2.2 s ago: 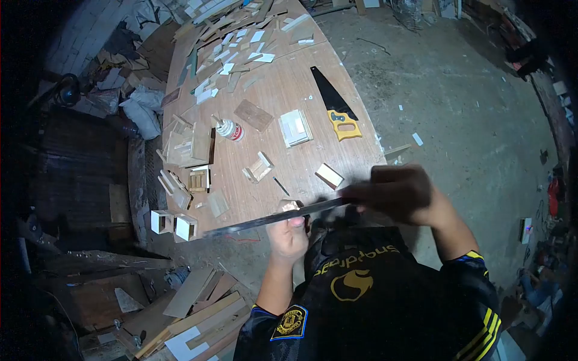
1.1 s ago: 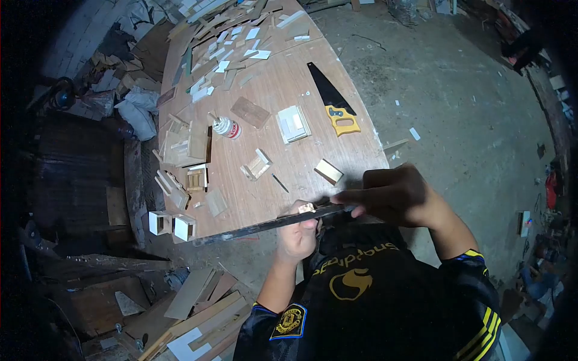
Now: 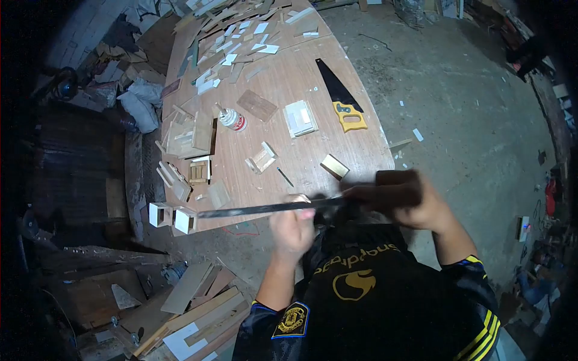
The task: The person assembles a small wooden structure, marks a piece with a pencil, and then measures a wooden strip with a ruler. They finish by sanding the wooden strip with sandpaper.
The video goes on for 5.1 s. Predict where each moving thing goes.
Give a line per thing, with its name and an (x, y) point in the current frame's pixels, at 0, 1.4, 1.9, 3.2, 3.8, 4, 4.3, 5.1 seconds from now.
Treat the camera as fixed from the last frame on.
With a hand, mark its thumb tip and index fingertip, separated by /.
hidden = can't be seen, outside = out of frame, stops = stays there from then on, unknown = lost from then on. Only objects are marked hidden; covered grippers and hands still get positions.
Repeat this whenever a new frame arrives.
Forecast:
long metal file: (289, 207) (319, 217) (333, 189) (232, 233) (298, 123) (345, 157) (350, 163) (345, 162)
bundle of wooden strips: (301, 199) (321, 214) (309, 226) hidden (233, 213) (238, 210) (247, 197) (234, 221)
sandpaper-wrapped sanding block: (335, 166) (335, 166) (335, 166) (335, 166) (335, 166) (335, 166) (335, 166) (323, 159)
left hand: (305, 206)/(301, 201) (316, 223)/(326, 221) (291, 226)/(313, 230) (259, 236)/(263, 217) (242, 216)/(239, 213) (249, 210)/(242, 212) (250, 200)/(255, 202) (216, 219)/(249, 216)
right hand: (374, 206)/(360, 189) (405, 207)/(387, 184) (416, 193)/(394, 184) (335, 221)/(331, 213) (344, 162)/(336, 146) (364, 174)/(363, 165) (371, 182)/(370, 171) (321, 171)/(323, 149)

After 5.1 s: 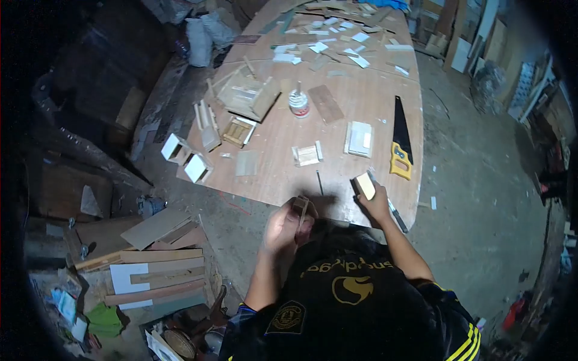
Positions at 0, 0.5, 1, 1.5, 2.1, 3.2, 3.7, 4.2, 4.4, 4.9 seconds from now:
bundle of wooden strips: (303, 213) (336, 199) (352, 190) (368, 182) hidden (329, 195) (338, 205) (344, 215) (346, 217) (349, 220)
sandpaper-wrapped sanding block: (365, 187) (372, 179) (390, 176) (424, 166) (403, 185) (389, 178) (368, 196) (381, 208) (379, 212) (382, 219)
left hand: (295, 205)/(312, 213) (343, 203)/(339, 195) (367, 197)/(364, 188) (370, 198)/(375, 186) (369, 193)/(370, 190) (324, 198)/(326, 198) (335, 205)/(334, 211) (341, 216)/(342, 217) (342, 214)/(341, 216) (346, 225)/(349, 220)
right hand: (360, 197)/(372, 179) (379, 209)/(386, 147) (402, 207)/(395, 150) (427, 185)/(443, 136) (408, 203)/(418, 162) (420, 191)/(407, 159) (358, 226)/(396, 167) (365, 236)/(396, 188) (366, 240)/(390, 196) (377, 238)/(394, 202)

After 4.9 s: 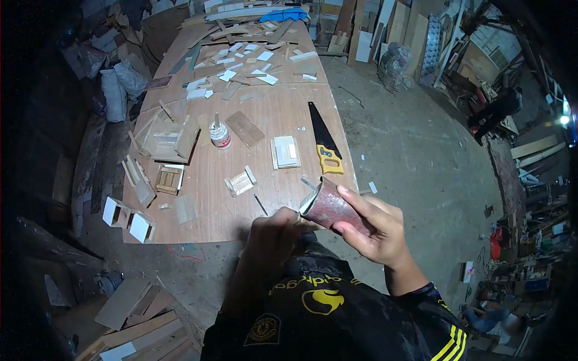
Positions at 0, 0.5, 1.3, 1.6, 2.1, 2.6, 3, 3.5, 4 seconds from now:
bundle of wooden strips: (304, 222) (300, 209) (275, 203) (275, 196) (312, 185) (336, 166) (333, 167) (333, 165) (324, 194)
sandpaper-wrapped sanding block: (335, 208) (337, 193) (305, 209) (304, 201) (336, 177) (352, 138) (353, 135) (352, 132) (349, 125)
left hand: (303, 228)/(305, 222) (302, 219)/(299, 213) (303, 217)/(290, 190) (303, 208)/(290, 182) (329, 192)/(327, 159) (342, 165)/(337, 170) (339, 165)/(328, 165) (340, 162)/(330, 167) (298, 170)/(316, 173)
right hand: (337, 225)/(341, 186) (339, 208)/(342, 170) (311, 238)/(299, 197) (317, 220)/(303, 188) (350, 201)/(333, 169) (354, 156)/(350, 121) (355, 152)/(352, 110) (357, 148)/(352, 107) (365, 142)/(339, 115)

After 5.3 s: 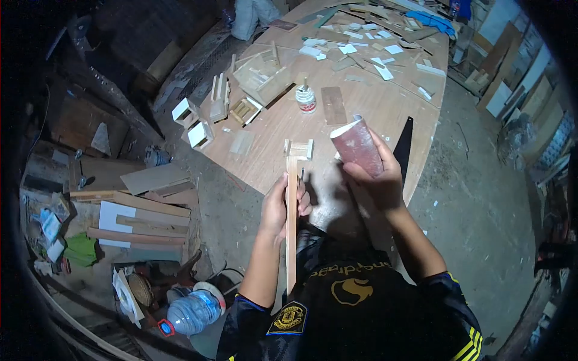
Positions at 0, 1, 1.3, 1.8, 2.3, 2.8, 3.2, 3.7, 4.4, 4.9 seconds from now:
bundle of wooden strips: (292, 221) (289, 215) (292, 211) (298, 202) (313, 208) (315, 202) (301, 197) stops
sandpaper-wrapped sanding block: (357, 149) (323, 190) (330, 188) (335, 182) (348, 179) (341, 182) (343, 171) (333, 176) (335, 186) (332, 191)
left hand: (283, 173)/(298, 184) (310, 185)/(308, 183) (313, 182)/(310, 180) (317, 174)/(311, 170) (333, 184)/(330, 185) (337, 188)/(327, 161) (321, 173)/(313, 163) (322, 172)/(318, 187) (325, 178)/(320, 195) (324, 181)/(327, 181)
right hand: (346, 164)/(360, 126) (334, 195)/(322, 176) (338, 194)/(329, 171) (349, 177)/(331, 170) (356, 170)/(337, 165) (329, 214)/(326, 169) (331, 194)/(348, 153) (340, 194)/(343, 158) (333, 213)/(332, 172) (330, 210)/(327, 176)

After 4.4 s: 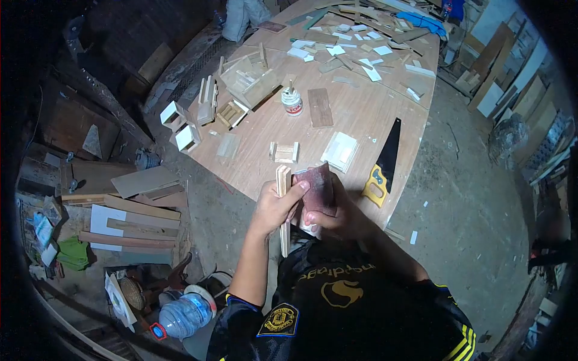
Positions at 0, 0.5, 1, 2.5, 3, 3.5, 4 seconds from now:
bundle of wooden strips: (284, 208) (281, 206) (280, 204) (281, 205) (275, 206) (270, 195) (280, 205)
sandpaper-wrapped sanding block: (314, 190) (311, 196) (311, 196) (311, 177) (302, 183) (299, 180) (312, 184)
left hand: (305, 183)/(300, 200) (303, 186)/(307, 186) (302, 187)/(307, 163) (302, 190)/(300, 180) (293, 188)/(293, 180) (292, 185)/(289, 177) (294, 185)/(299, 176)
right hand: (312, 218)/(312, 176) (309, 215)/(307, 180) (311, 212)/(302, 197) (309, 193)/(304, 173) (320, 183)/(321, 175) (316, 189)/(316, 174) (325, 191)/(322, 183)

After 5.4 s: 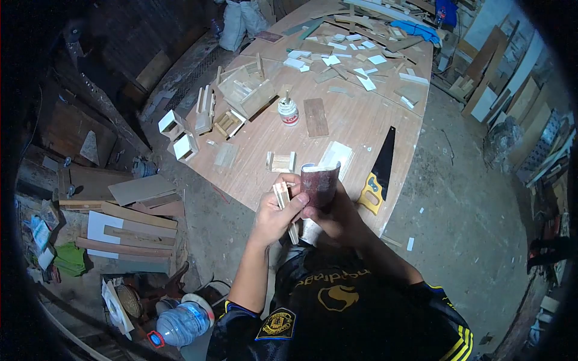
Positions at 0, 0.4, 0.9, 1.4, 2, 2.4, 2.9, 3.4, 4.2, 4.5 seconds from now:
bundle of wooden strips: (287, 210) (274, 206) (273, 223) (267, 223) (270, 249) (262, 252) (257, 257) (249, 254) (202, 193) (212, 187)
sandpaper-wrapped sanding block: (319, 188) (329, 176) (314, 172) (308, 179) (283, 200) (275, 219) (270, 227) (257, 221) (247, 183) (252, 164)
left hand: (304, 195)/(300, 183) (249, 172)/(270, 171) (269, 200)/(286, 193) (253, 204)/(268, 207) (266, 211)/(277, 227) (259, 212)/(269, 235) (253, 215)/(264, 240) (246, 213)/(256, 238) (181, 189)/(199, 176) (172, 190)/(190, 166)
right hand: (305, 214)/(308, 180) (321, 191)/(321, 177) (313, 190)/(330, 139) (309, 199)/(314, 148) (302, 205)/(270, 192) (296, 223)/(263, 212) (297, 229)/(263, 215) (280, 231)/(244, 214) (243, 196)/(265, 161) (256, 178)/(263, 140)

